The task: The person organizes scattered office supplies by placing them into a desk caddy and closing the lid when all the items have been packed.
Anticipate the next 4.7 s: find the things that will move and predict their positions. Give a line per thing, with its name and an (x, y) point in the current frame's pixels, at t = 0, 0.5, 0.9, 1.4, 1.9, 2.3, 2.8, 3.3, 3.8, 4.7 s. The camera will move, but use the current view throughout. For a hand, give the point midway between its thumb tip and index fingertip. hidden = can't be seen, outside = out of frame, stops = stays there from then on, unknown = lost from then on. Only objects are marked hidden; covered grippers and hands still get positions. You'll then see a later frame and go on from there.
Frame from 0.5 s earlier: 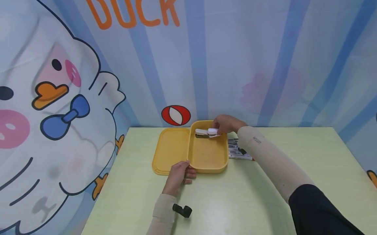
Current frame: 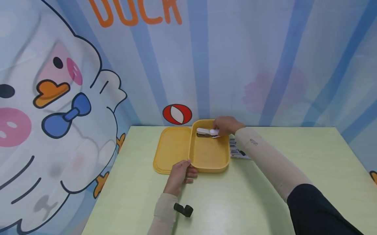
right hand: (215, 132) (215, 131) (214, 130) (216, 131) (217, 138) (221, 143) (233, 151) (244, 156) (251, 159) (256, 158)

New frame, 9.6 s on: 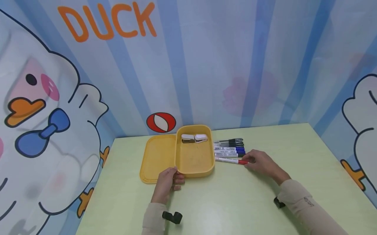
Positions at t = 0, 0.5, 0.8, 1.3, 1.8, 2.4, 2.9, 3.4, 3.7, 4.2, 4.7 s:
white marker with red cap: (232, 161) (232, 160) (232, 160) (233, 161) (235, 160) (235, 154) (234, 149) (230, 147) (225, 148) (217, 147) (208, 148)
right hand: (239, 159) (241, 158) (242, 157) (243, 156) (244, 155) (246, 151) (246, 147) (240, 145) (235, 145) (226, 143) (218, 143)

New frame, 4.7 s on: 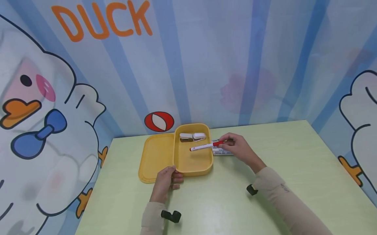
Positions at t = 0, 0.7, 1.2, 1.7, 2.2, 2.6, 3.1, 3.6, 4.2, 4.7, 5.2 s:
white marker with red cap: (207, 146) (198, 146) (195, 145) (193, 143) (191, 142) (190, 142) (186, 146) (184, 150) (182, 156) (184, 160) (181, 158)
right hand: (217, 142) (206, 140) (202, 138) (200, 136) (198, 136) (196, 135) (191, 133) (187, 134) (183, 140) (182, 144) (184, 143)

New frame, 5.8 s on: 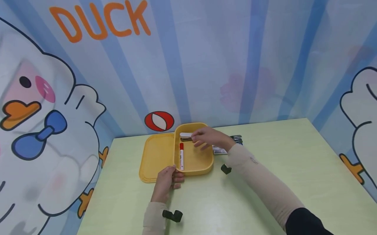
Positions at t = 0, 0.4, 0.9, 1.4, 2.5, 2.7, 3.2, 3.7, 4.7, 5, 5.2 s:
white marker with black cap: (222, 153) (222, 153) (222, 153) (222, 153) (222, 153) (222, 153) (222, 153) (237, 154) (234, 155) stops
right hand: (191, 137) (198, 138) (206, 137) (217, 140) (236, 145) (238, 145) (239, 147) (239, 149) (238, 150) (238, 152) (237, 154)

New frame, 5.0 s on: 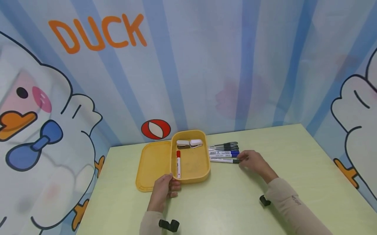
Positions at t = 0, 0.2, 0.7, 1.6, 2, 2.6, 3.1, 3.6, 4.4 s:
white marker with black cap: (226, 161) (226, 161) (225, 162) (225, 160) (226, 160) (226, 159) (226, 158) (227, 155) (227, 151)
right hand: (235, 158) (234, 159) (233, 161) (233, 154) (233, 154) (233, 153) (234, 151) (235, 147) (235, 140)

